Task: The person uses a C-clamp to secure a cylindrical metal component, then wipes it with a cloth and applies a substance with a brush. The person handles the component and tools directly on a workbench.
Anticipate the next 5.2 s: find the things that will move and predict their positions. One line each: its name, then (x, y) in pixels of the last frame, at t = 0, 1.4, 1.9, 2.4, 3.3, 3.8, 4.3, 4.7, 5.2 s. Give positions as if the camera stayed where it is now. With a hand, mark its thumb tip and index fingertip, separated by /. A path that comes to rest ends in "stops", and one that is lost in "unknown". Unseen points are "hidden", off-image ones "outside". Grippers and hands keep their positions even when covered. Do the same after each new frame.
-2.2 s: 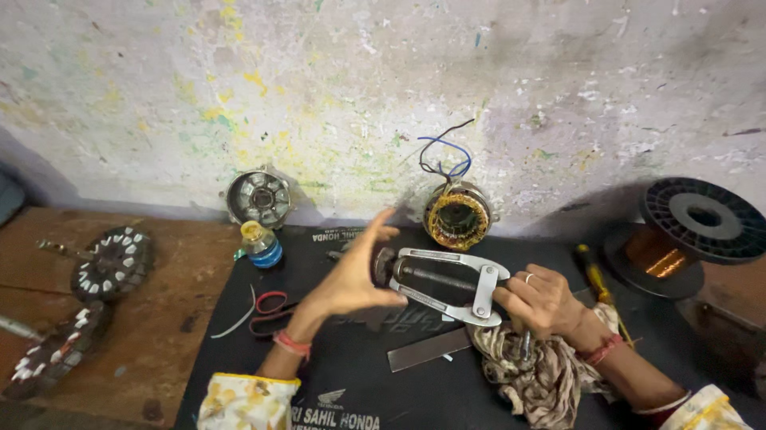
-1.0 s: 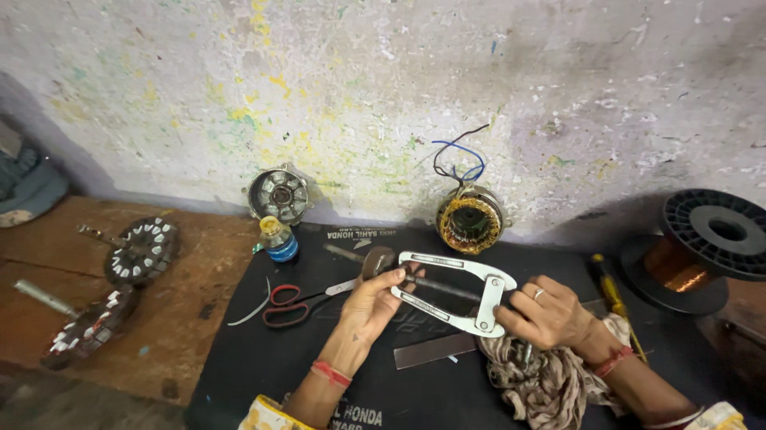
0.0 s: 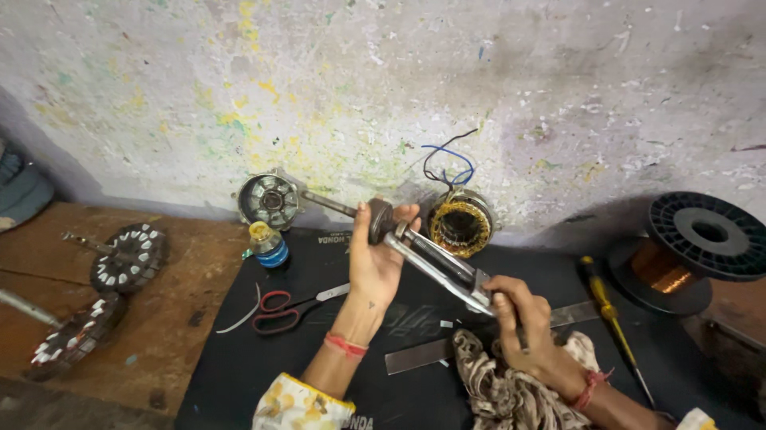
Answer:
silver two-jaw puller clamp: (448, 272) (440, 275) (438, 287) (438, 288) (443, 289) (450, 291) (457, 292) stops
cylindrical metal rotor with shaft: (379, 221) (369, 244) (369, 260) (364, 267) (371, 270) (380, 267) stops
left hand: (361, 207)/(386, 206) (368, 223)/(376, 227) (364, 233)/(373, 241) (347, 242)/(364, 247) (354, 244)/(373, 251) (369, 246)/(372, 249) (377, 258)/(327, 226) (425, 320)/(431, 249) (422, 310)/(430, 250)
right hand: (499, 295)/(490, 286) (485, 290)/(477, 289) (495, 271)/(477, 306) (480, 293)/(477, 280) (500, 281)/(498, 285) (516, 269)/(508, 281) (523, 269)/(517, 286) (533, 258)/(520, 274) (508, 313)/(512, 273)

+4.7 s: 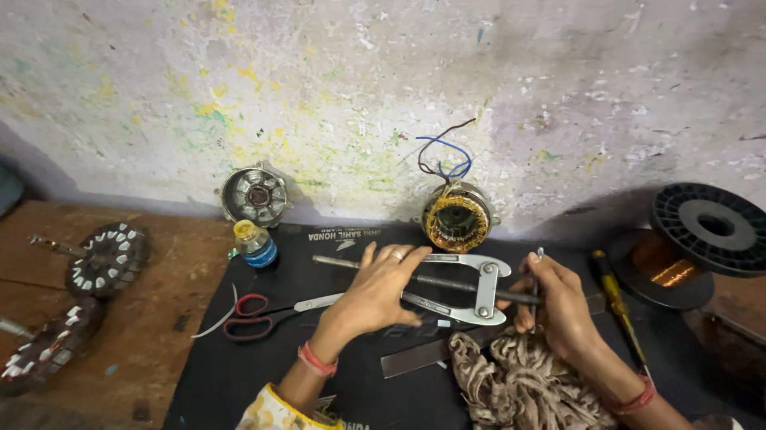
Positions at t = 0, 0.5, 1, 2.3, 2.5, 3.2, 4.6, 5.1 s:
left hand: (424, 322)/(429, 247) (421, 311)/(428, 248) (413, 308)/(424, 246) (408, 260)/(412, 265) (408, 262)/(412, 265) (409, 263)/(413, 268) (402, 254)/(408, 261) (405, 269)/(410, 267)
right hand: (537, 255)/(523, 272) (512, 313)/(515, 270) (503, 301)/(517, 271) (537, 324)/(527, 306) (534, 316)/(526, 304) (530, 308)/(524, 297) (511, 303)/(515, 286) (503, 309)/(506, 291)

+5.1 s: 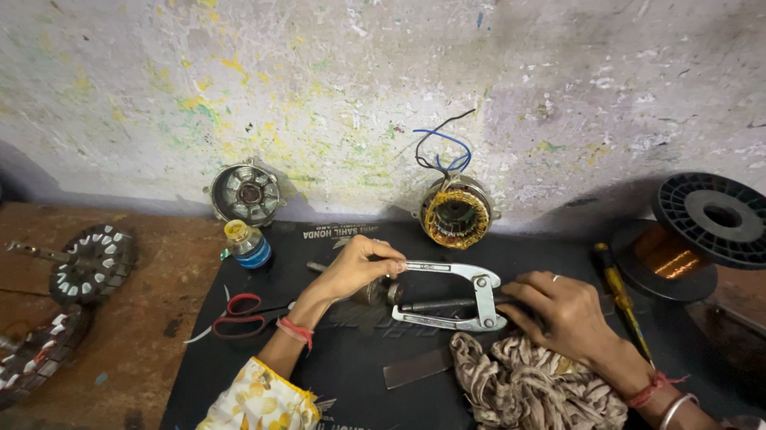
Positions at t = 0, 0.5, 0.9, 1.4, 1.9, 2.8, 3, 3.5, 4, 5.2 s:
left hand: (401, 267)/(406, 265) (403, 315)/(398, 279) (398, 327)/(394, 280) (403, 312)/(401, 278) (404, 310)/(404, 280) (403, 314)/(404, 282) (404, 315)/(407, 274) (389, 326)/(411, 252) (393, 314)/(420, 244) (394, 308)/(423, 250)

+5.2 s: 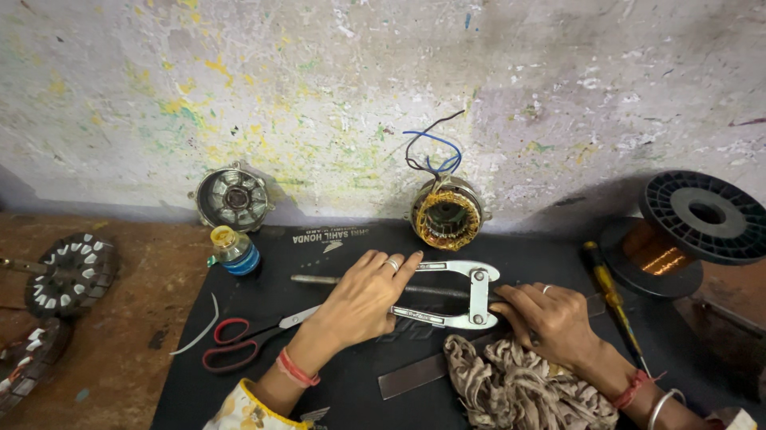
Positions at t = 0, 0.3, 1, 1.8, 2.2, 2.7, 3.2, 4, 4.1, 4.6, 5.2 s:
left hand: (387, 311)/(416, 251) (392, 314)/(412, 253) (388, 315)/(408, 252) (391, 309)/(400, 249) (391, 309)/(399, 249) (391, 309)/(399, 248) (395, 312)/(398, 245) (393, 309)/(394, 257) stops
right hand: (497, 307)/(501, 293) (496, 308)/(500, 294) (493, 315)/(498, 297) (518, 313)/(507, 285) (517, 309)/(513, 287) (533, 313)/(510, 287) (514, 310)/(510, 291) (527, 315)/(506, 294) stops

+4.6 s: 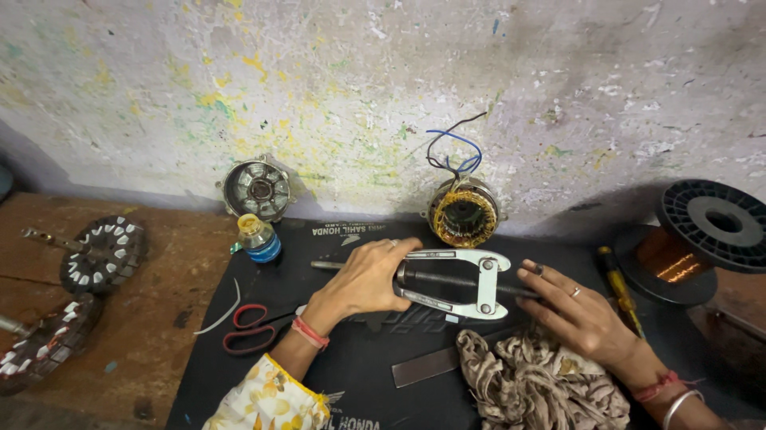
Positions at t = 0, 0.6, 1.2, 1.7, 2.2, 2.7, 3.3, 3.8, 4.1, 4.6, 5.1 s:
left hand: (407, 300)/(416, 244) (410, 297)/(414, 249) (402, 305)/(416, 253) (404, 303)/(414, 250) (406, 300)/(414, 239) (399, 256)/(404, 245) (399, 306)/(411, 252) (404, 306)/(414, 255) stops
right hand: (538, 309)/(525, 292) (537, 312)/(524, 297) (536, 310)/(525, 298) (537, 317)/(526, 301) (540, 316)/(529, 301) (537, 316)/(525, 298) (535, 315)/(529, 298) (542, 296)/(525, 265) (530, 311)/(526, 286) (526, 343)/(513, 285) (537, 315)/(518, 282)

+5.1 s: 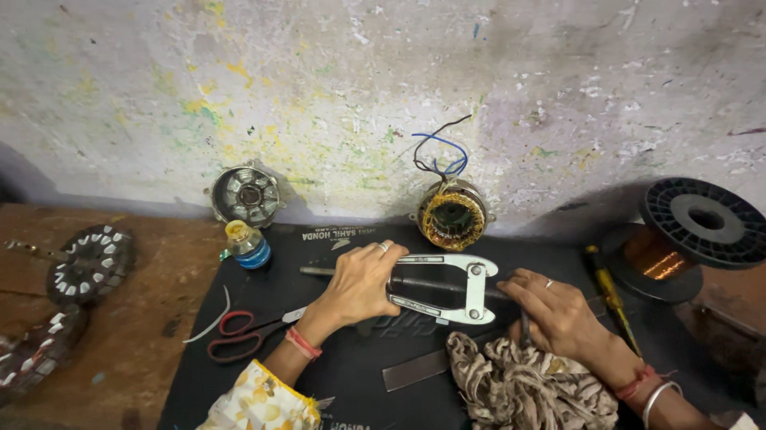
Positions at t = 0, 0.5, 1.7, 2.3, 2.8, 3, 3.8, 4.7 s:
right hand: (527, 314)/(507, 282) (513, 318)/(505, 286) (523, 262)/(503, 282) (538, 297)/(517, 272) (523, 306)/(515, 275) (523, 310)/(517, 284) (529, 288)/(524, 275) (510, 306)/(500, 283)

